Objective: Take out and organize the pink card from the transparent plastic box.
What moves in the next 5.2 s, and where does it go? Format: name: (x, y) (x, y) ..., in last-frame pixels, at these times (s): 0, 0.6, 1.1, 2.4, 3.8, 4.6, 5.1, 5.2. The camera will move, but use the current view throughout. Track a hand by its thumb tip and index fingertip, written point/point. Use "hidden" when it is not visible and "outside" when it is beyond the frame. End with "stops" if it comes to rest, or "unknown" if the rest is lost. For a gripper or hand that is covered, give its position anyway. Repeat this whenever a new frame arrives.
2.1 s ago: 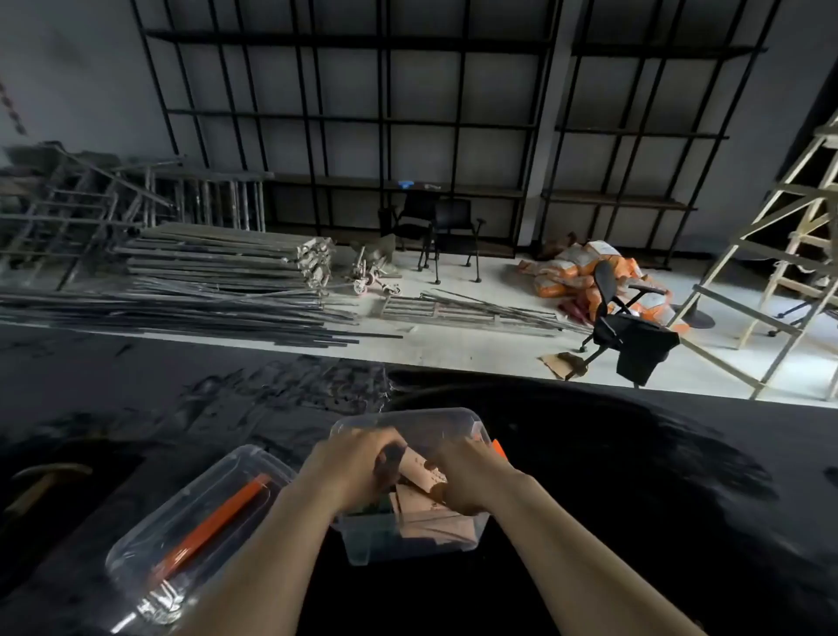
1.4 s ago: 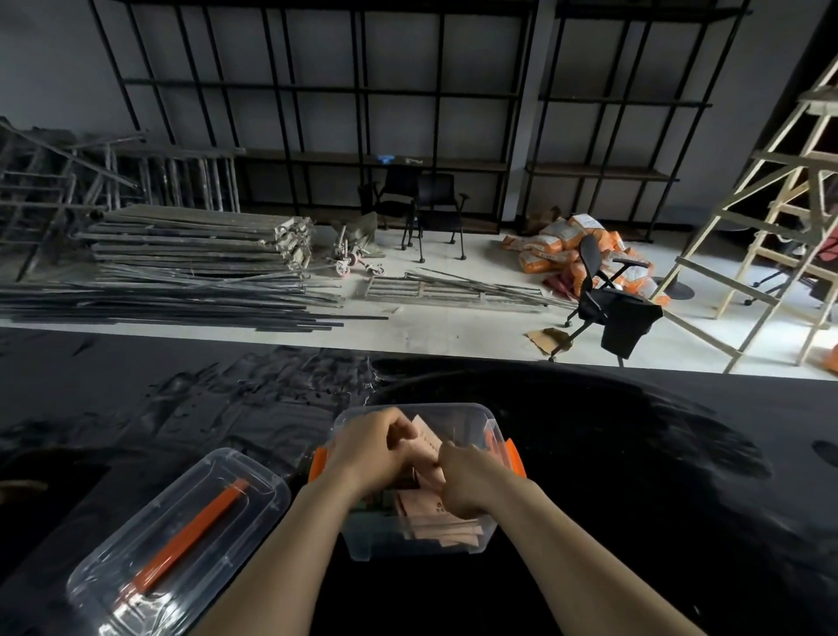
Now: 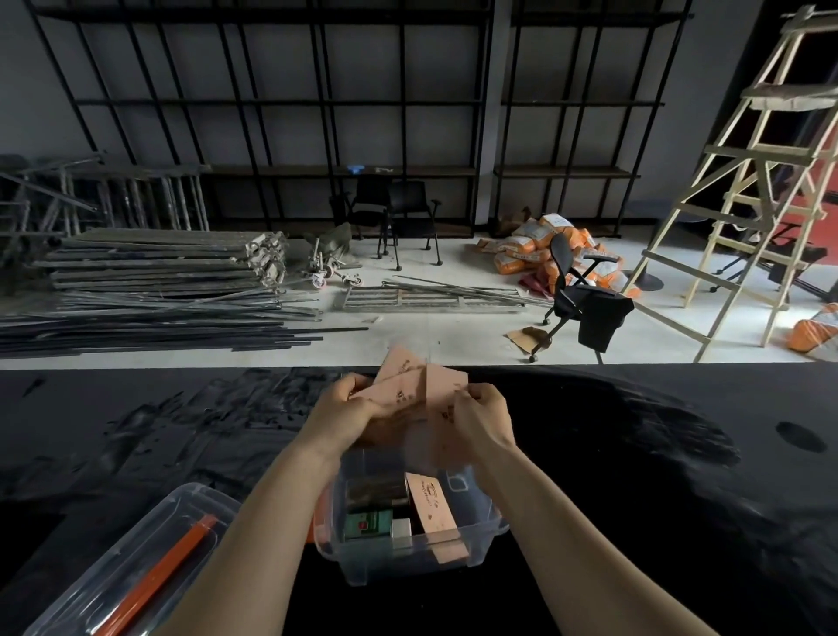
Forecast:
transparent plastic box with orange latches: (409, 517) (409, 517) (409, 517) (409, 517) (402, 498) stops
stack of pink cards: (422, 400) (423, 381) (433, 376) (458, 420) (430, 474) (457, 513) stops
single pink card: (436, 515) (436, 515) (436, 515) (461, 512) hidden hidden hidden hidden
left hand: (398, 405)/(387, 389) (393, 383)/(383, 379) (428, 379)/(418, 354) (456, 507)/(455, 502) (417, 453)/(427, 449) (447, 492)/(415, 467) (434, 508)/(429, 483) (451, 499)/(443, 495)
right hand: (462, 393)/(452, 392) (445, 369)/(447, 365) (431, 383)/(433, 379) (462, 414)/(471, 397) (463, 424)/(447, 417) (487, 455)/(476, 421) stops

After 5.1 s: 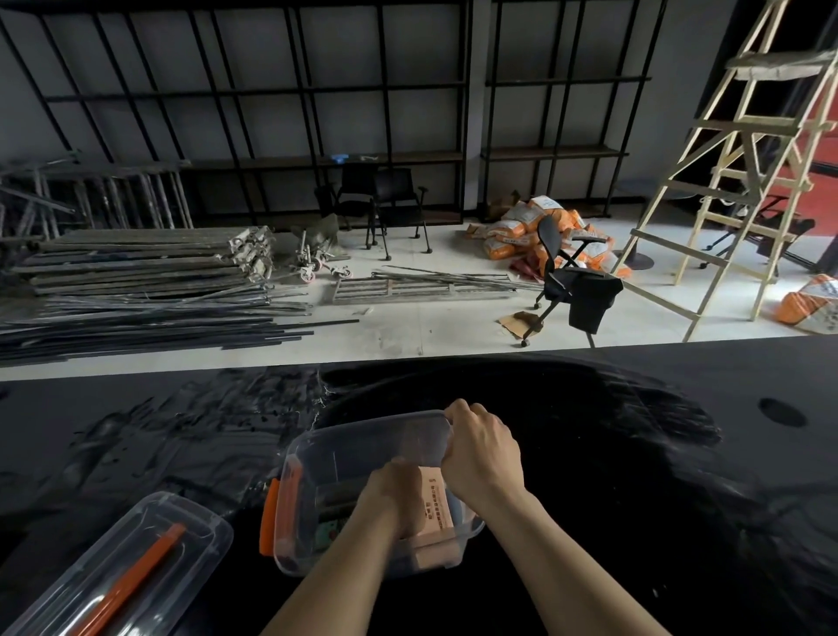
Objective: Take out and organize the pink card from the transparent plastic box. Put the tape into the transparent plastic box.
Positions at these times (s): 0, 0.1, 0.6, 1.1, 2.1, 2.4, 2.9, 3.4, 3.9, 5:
transparent plastic box with orange latches: (373, 496) (372, 495) (373, 495) (374, 495) (383, 501) (383, 501) (385, 502) (383, 501) (377, 503) (357, 513)
stack of pink cards: (433, 506) (435, 506) (418, 519) stops
roll of clear tape: (339, 502) (339, 502) (339, 502) (339, 502) (370, 493) (370, 489) (343, 483) (331, 484) (323, 490) (332, 484)
left hand: (406, 506)/(402, 480) (424, 496)/(417, 491) (402, 481)/(406, 459) (422, 524)/(432, 497) (328, 508)/(351, 460) (338, 504)/(355, 467) (322, 466)/(333, 452) (305, 507)/(312, 498) (319, 505)/(334, 484) (177, 483)/(178, 461)
right hand: (455, 451)/(447, 413) (456, 451)/(446, 414) (454, 449)/(447, 411) (454, 451)/(449, 411) (392, 504)/(374, 474) (397, 493)/(383, 468) (345, 482)/(349, 467) (350, 487)/(331, 481) (373, 535)/(376, 528) (239, 448)/(248, 444)

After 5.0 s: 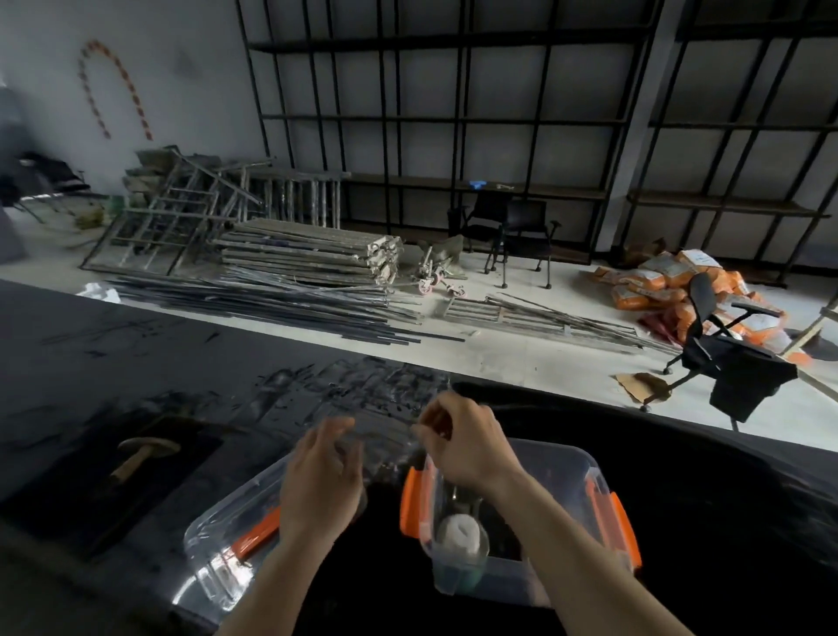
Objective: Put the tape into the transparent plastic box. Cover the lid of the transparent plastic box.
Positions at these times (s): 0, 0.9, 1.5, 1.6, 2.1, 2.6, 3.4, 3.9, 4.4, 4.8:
transparent plastic box with orange latches: (517, 522) (517, 522) (517, 522) (517, 522) (517, 522) (516, 541) (521, 537) (523, 537) (677, 541) outside
transparent lid with orange handle: (259, 531) (277, 516) (447, 403) (489, 421) (513, 485) (509, 492) (511, 490) (514, 489) (658, 488) outside
left hand: (355, 441)/(357, 423) (196, 521)/(187, 547) (378, 393)/(363, 386) (421, 412)/(404, 404) (449, 460)/(435, 467) (444, 465)/(412, 468) (446, 457)/(434, 453) (473, 476)/(446, 466) (615, 461)/(573, 437) outside
right hand: (415, 428)/(421, 427) (316, 480)/(349, 464) (521, 398)/(532, 433) (566, 416)/(576, 451) (600, 488)/(611, 504) (595, 501)/(629, 496) (607, 498)/(609, 522) (590, 488)/(611, 490) (762, 517)/(809, 516) outside

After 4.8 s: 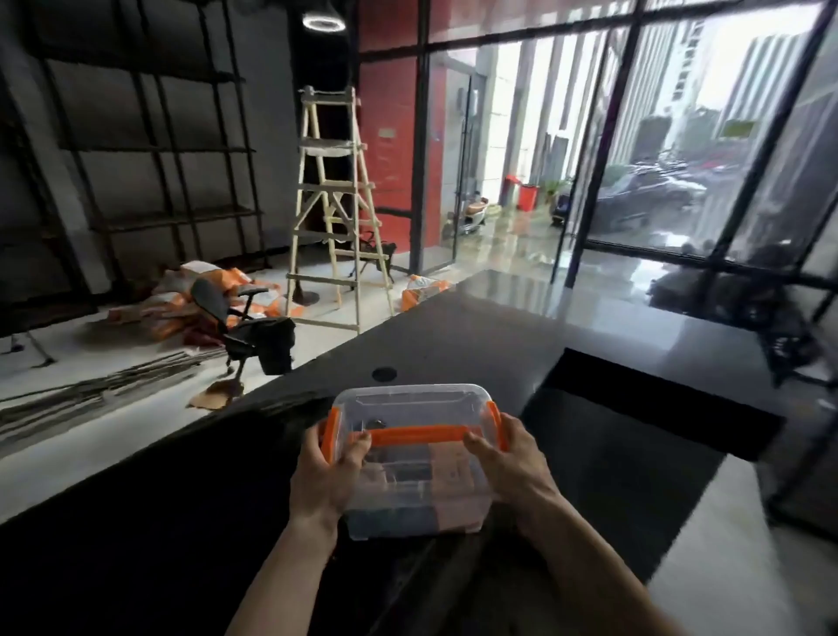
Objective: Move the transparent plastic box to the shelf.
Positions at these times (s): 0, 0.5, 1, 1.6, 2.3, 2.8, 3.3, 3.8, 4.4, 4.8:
transparent plastic box with orange latches: (415, 472) outside outside outside outside outside (785, 311) (794, 296) outside outside
transparent lid with orange handle: (415, 435) (801, 592) outside outside outside outside (785, 304) (797, 291) outside outside
left hand: (368, 431)/(338, 421) (736, 564)/(690, 524) outside outside/(830, 531) outside/(824, 402) (825, 338)/(795, 341) (772, 295)/(751, 297) (784, 282)/(769, 283) outside outside
right hand: (464, 427)/(488, 412) outside outside outside outside outside (809, 304)/(819, 304) (820, 292)/(830, 295) outside outside

